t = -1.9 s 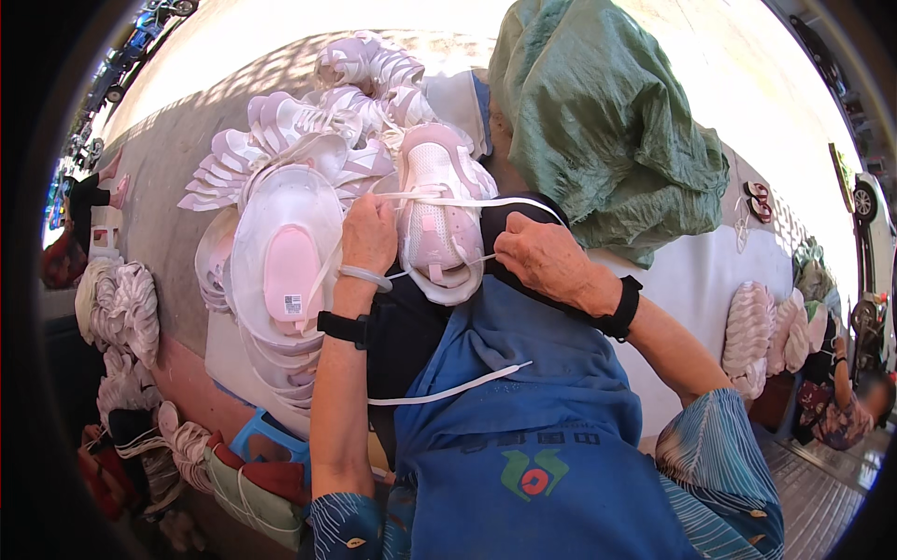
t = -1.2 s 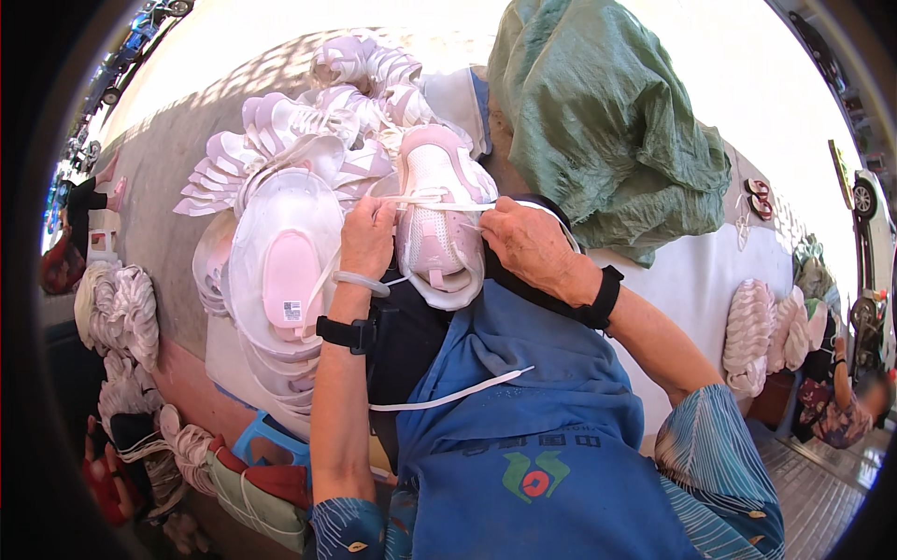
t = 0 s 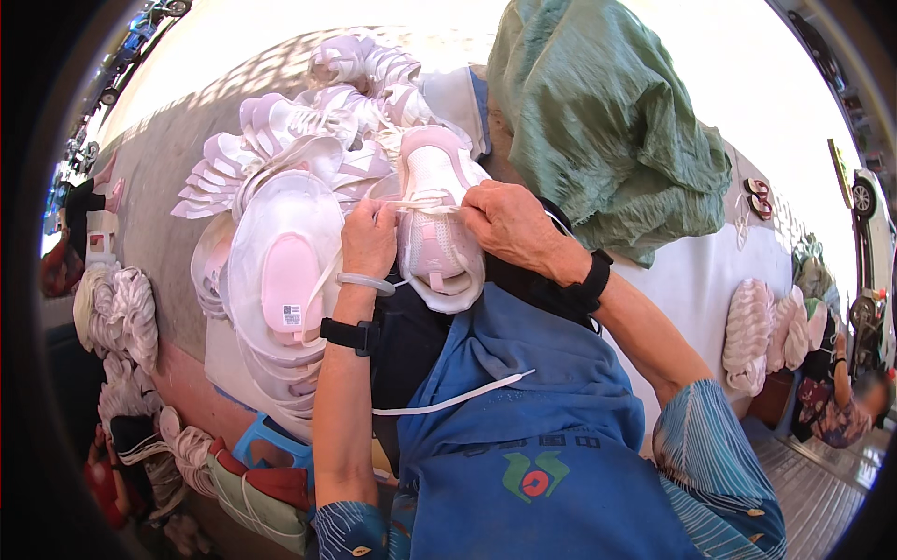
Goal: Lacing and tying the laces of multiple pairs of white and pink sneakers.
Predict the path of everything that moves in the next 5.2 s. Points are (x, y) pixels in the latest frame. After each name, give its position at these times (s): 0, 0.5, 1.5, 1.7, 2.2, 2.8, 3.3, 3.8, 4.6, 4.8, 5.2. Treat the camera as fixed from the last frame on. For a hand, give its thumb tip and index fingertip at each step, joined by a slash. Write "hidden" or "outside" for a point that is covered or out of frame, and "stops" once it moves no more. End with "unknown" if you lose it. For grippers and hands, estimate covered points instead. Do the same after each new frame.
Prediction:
left hand: (389, 203)/(389, 210) (390, 205)/(388, 211) (400, 204)/(395, 207) (403, 203)/(395, 203) (401, 205)/(397, 209) (413, 207)/(407, 205) (409, 232)/(400, 206) (406, 223)/(409, 205) (419, 225)/(413, 205) (421, 221)/(416, 204) (427, 222)/(415, 203)
right hand: (471, 212)/(479, 218) (477, 197)/(479, 199) (472, 201)/(474, 207) (466, 201)/(472, 204) (460, 204)/(473, 210) (457, 201)/(467, 208) (440, 239)/(458, 218) (461, 229)/(459, 218) (449, 223)/(452, 220) (448, 221)/(452, 217) (441, 237)/(440, 233)

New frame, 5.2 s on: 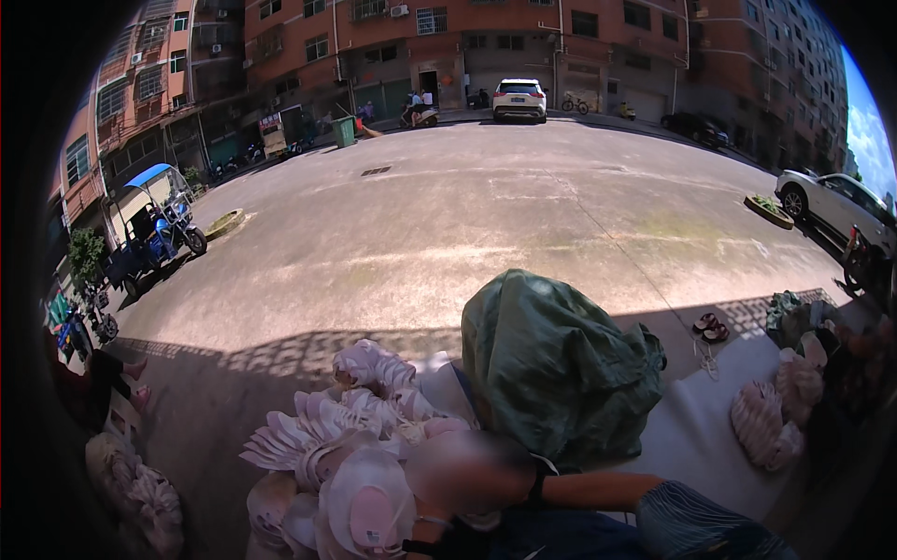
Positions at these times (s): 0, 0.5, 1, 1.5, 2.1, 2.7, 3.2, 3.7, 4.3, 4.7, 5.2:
left hand: (449, 480)/(438, 470) (446, 483)/(437, 471) (443, 483)/(436, 471) (444, 482)/(436, 471) (443, 480)/(437, 467) (445, 483)/(437, 470) (443, 478)/(437, 470) (442, 476)/(436, 469) (448, 484)/(441, 473) (453, 492)/(448, 492) (463, 493)/(470, 497)
right hand: (460, 484)/(459, 482) (459, 487)/(461, 483) (459, 479)/(453, 473) (454, 477)/(458, 485) (462, 468)/(458, 465) (457, 516)/(460, 516) (453, 482)/(449, 476) (447, 481)/(442, 476) (485, 523)/(489, 526) outside outside

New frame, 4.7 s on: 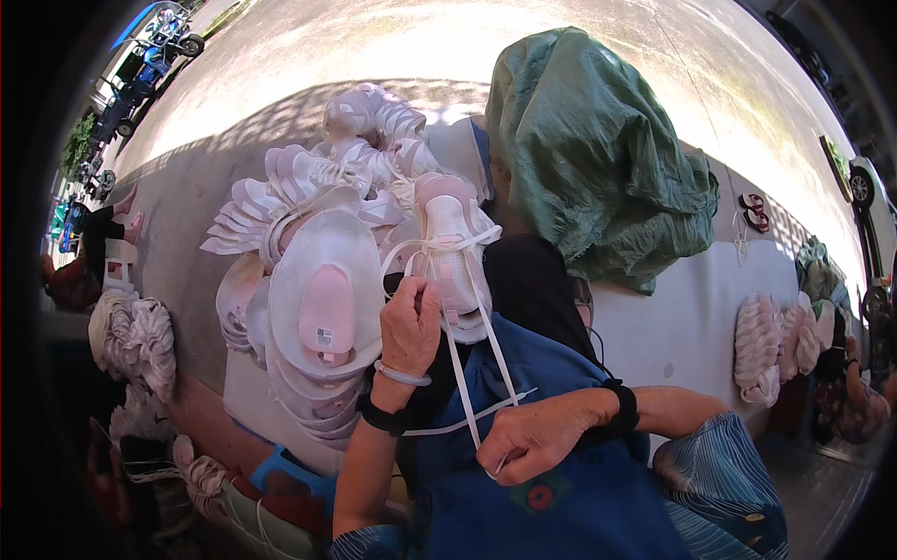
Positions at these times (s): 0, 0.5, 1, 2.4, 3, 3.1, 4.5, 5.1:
white shoelace: (451, 249) (446, 253) (443, 254) (453, 267) (453, 265) (454, 265) (431, 263) (441, 251)
left hand: (433, 290)/(427, 287) (446, 293)/(455, 298) (448, 304)/(469, 329) (416, 271)/(420, 271) (407, 256)/(402, 260) (410, 258)/(405, 265) (415, 308)/(424, 319) (424, 249)/(420, 245)
right hand: (503, 485)/(519, 478) (484, 464)/(500, 457) (479, 335)/(481, 351) (492, 354)/(473, 370) (503, 361)/(491, 380) (501, 362)/(490, 382) (466, 269)/(467, 250) (465, 280)/(450, 254)

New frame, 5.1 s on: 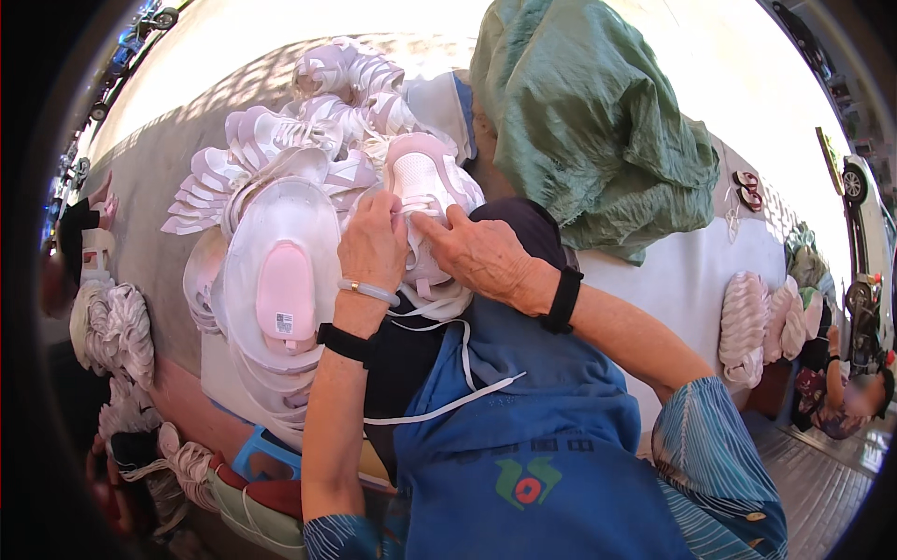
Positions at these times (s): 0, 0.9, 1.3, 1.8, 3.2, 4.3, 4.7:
white shoelace: (419, 216) (417, 220) (403, 226) (410, 224) (417, 243) (415, 230) (415, 233)
left hand: (400, 213)/(395, 209) (396, 234)/(382, 237) (375, 289)/(380, 305) (379, 304)/(390, 305) (488, 376)/(496, 395) (401, 273)/(415, 261) (413, 285)/(432, 292)
right hand: (446, 249)/(430, 219) (451, 262)/(448, 213) (452, 263)/(446, 226) (459, 278)/(463, 242) (443, 278)/(436, 297) (411, 362)/(426, 369) (418, 377)/(430, 378)

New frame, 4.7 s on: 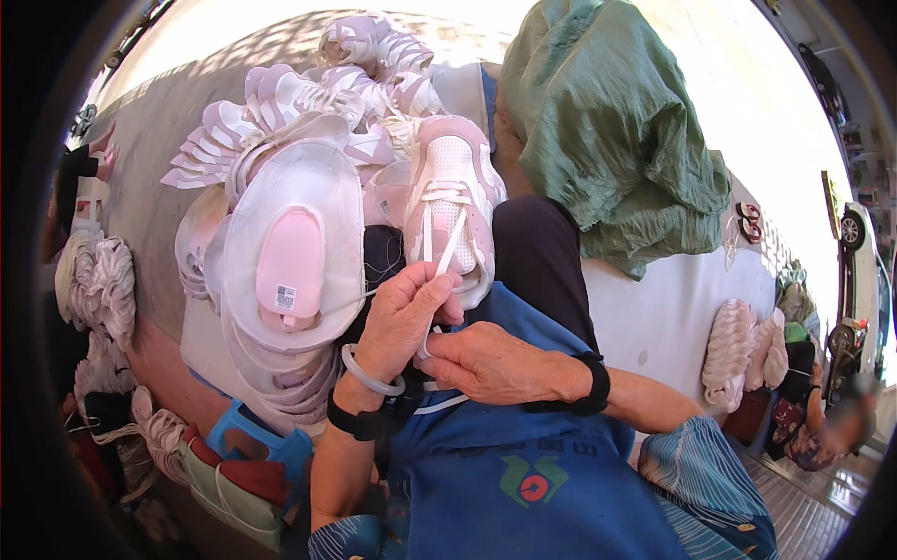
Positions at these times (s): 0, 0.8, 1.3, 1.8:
left hand: (438, 272)/(454, 282) (354, 282)/(379, 311) (111, 319)/(116, 286) (360, 215)/(370, 201)
right hand: (432, 369)/(443, 371) (456, 225)/(441, 242) (529, 255)/(529, 265) (547, 261)/(545, 279)

